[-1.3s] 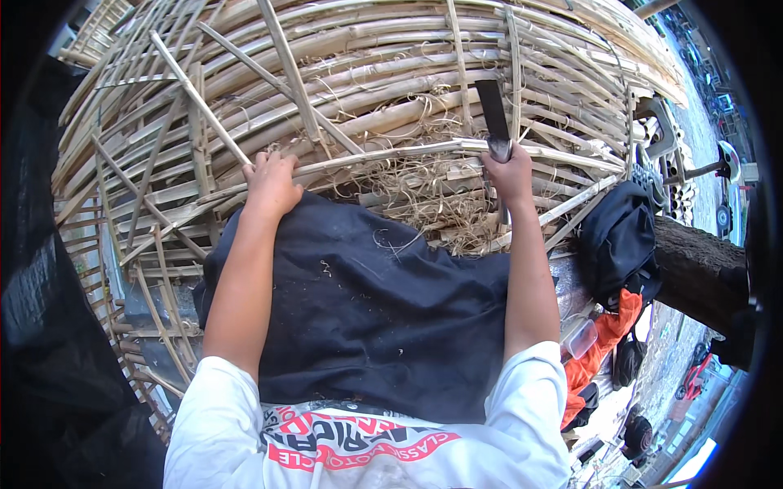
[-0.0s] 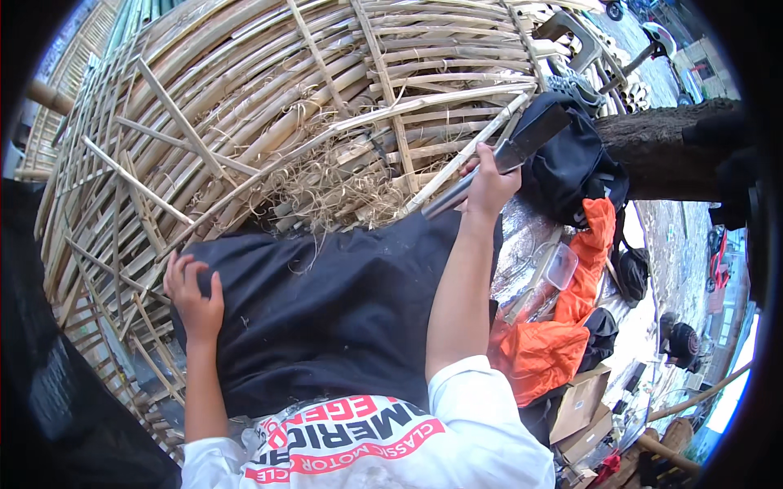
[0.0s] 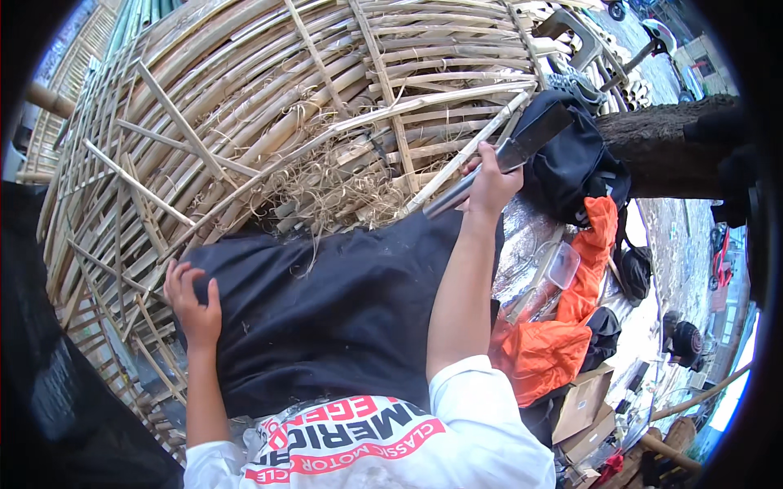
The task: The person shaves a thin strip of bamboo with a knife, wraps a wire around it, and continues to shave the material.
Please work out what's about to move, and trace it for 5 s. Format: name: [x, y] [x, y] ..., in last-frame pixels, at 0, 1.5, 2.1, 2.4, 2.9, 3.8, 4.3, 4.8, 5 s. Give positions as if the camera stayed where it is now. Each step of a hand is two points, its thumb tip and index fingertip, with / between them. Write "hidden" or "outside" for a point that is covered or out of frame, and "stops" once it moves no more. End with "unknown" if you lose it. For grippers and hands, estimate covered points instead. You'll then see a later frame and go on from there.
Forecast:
machete knife with metal handle: [505, 159] [510, 175] [494, 173] [499, 178] [529, 241] [508, 240] stops
long bamboo rail with attached slats: [306, 145] [306, 145] [314, 154] [314, 150] [309, 146] [297, 159] stops
short pale bamboo slat: [465, 153] [465, 153] [465, 153] [465, 153] [465, 153] [471, 154] [490, 154] [485, 102] [432, 104]
left hand: [207, 280]/[198, 272] [275, 185]/[274, 165] [285, 180]/[286, 162] [284, 178]/[284, 158] [296, 171]/[294, 152] [354, 303]/[364, 300] [352, 299]/[371, 281] [344, 209]/[344, 189] [336, 193]/[344, 181]
right hand: [484, 140]/[490, 145] [490, 169]/[496, 177] [477, 173]/[486, 179] [482, 174]/[490, 182] [520, 239]/[528, 241] [441, 181]/[462, 178] [470, 169]/[474, 165] [456, 126]/[467, 109] [419, 124]/[430, 105]

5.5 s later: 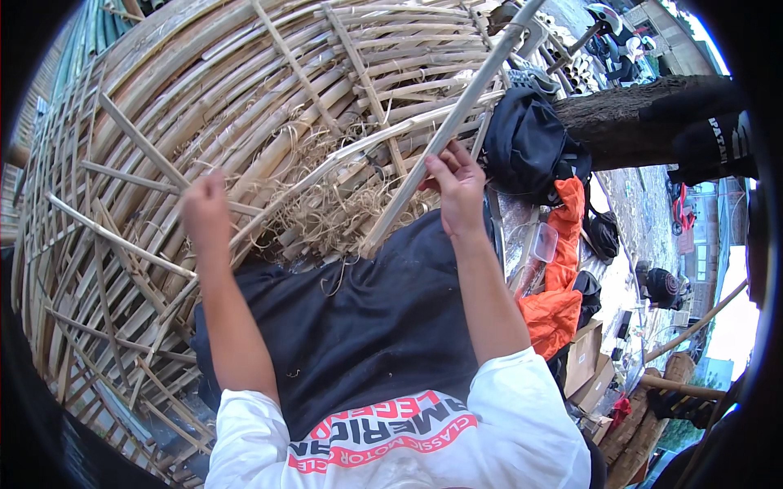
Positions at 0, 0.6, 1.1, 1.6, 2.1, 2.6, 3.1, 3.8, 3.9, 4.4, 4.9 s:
short pale bamboo slat: [455, 120] [414, 114] [331, 167] [288, 266] [277, 242] [355, 109] [465, 71] [471, 73] [480, 68] [477, 76] [473, 86]
left hand: [221, 176]/[215, 184] [347, 245]/[316, 199] [245, 275]/[207, 277] [156, 324]/[113, 320] [139, 315]/[90, 290] [268, 367]/[236, 345] [261, 364]/[239, 345] stops
right hand: [428, 157]/[432, 135] [359, 187]/[359, 163] [355, 221]/[358, 233] [395, 236]/[389, 228] [406, 255]/[393, 257] [422, 189]/[409, 187] [462, 162]/[453, 159] [472, 157]/[463, 157] stops

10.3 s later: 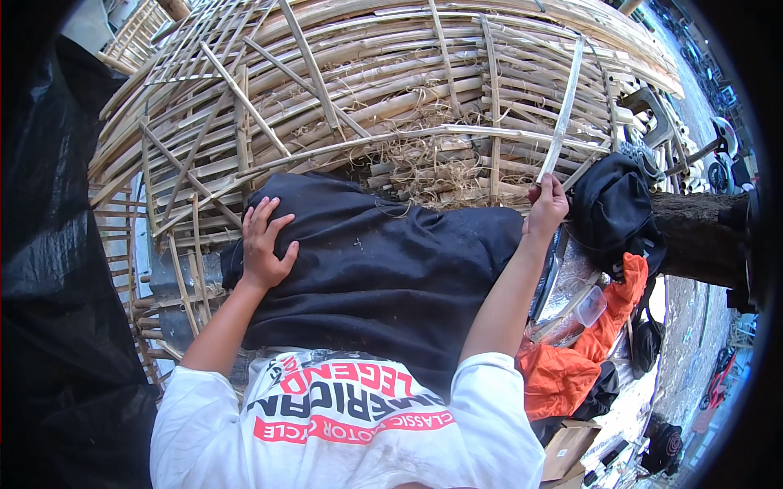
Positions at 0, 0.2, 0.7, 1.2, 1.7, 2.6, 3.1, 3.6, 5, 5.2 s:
long bamboo rail with attached slats: [396, 134] [396, 134] [396, 134] [396, 134] [426, 134] [434, 131] [435, 132] [432, 144] stops
short pale bamboo slat: [566, 108] [568, 108] [567, 107] [568, 107] [600, 130] [595, 159] [526, 96] [483, 83] stops
right hand: [548, 173]/[542, 173] [548, 174]/[542, 173] [547, 172]/[541, 172] [547, 173]/[541, 173] [565, 191]/[559, 189] [566, 201]/[561, 202] [530, 157]/[523, 154] [496, 145]/[492, 145] [493, 148]/[495, 151] [493, 149]/[496, 152]

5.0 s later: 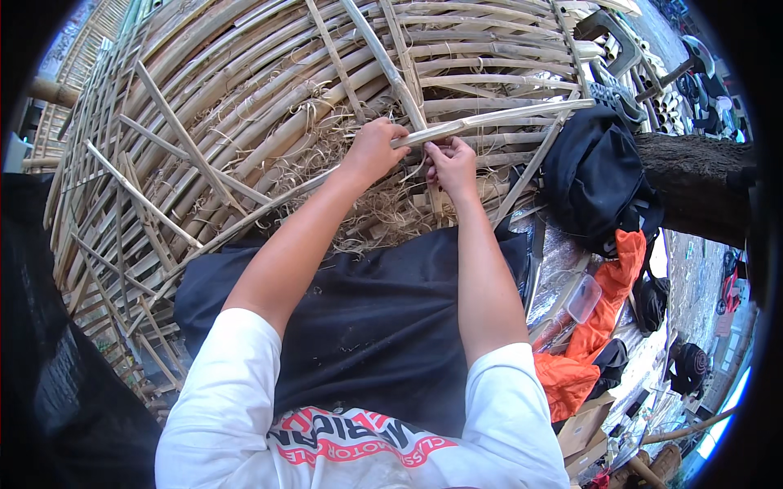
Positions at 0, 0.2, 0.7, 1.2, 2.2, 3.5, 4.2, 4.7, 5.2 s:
long bamboo rail with attached slats: [357, 159] [358, 159] [350, 162] [330, 180] [335, 175] [366, 155] [368, 161] [366, 164] [363, 166]
left hand: [407, 151]/[405, 135] [409, 154]/[405, 136] [354, 175]/[348, 135] [306, 206]/[303, 178] [320, 214]/[318, 186] [366, 162]/[365, 147] [374, 168]/[367, 155] [371, 172]/[362, 160] [366, 174]/[357, 163]
right hand: [425, 143]/[430, 145] [425, 145]/[431, 145] [424, 149]/[431, 144] [433, 151]/[440, 142] [441, 155]/[446, 149] [424, 147]/[434, 147] stops

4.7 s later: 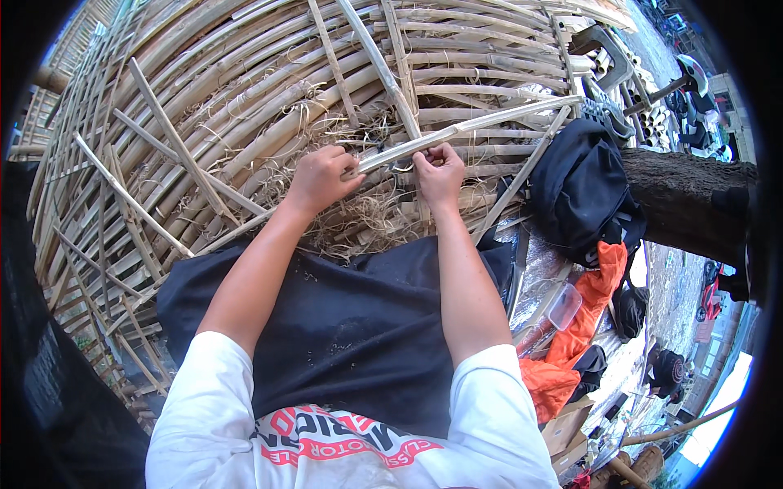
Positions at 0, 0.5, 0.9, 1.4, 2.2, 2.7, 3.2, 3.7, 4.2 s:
short pale bamboo slat: [383, 71] [380, 70] [383, 63] [375, 57] [364, 50] [364, 51] [361, 52] [344, 43] [356, 42]
left hand: [360, 177]/[352, 165] [355, 179]/[347, 167] [393, 171]/[392, 123] [397, 158]/[416, 116] [393, 158]/[414, 115] [392, 164]/[417, 121] [388, 166]/[417, 122] [388, 159]/[414, 119] [379, 161]/[415, 118]
right hand: [416, 153]/[426, 156] [415, 152]/[426, 155] [415, 154]/[429, 153] [414, 153]/[425, 154] [415, 152]/[424, 148] [417, 156]/[419, 150] [416, 154]/[418, 150] [472, 224]/[483, 207] [502, 294]/[522, 284]

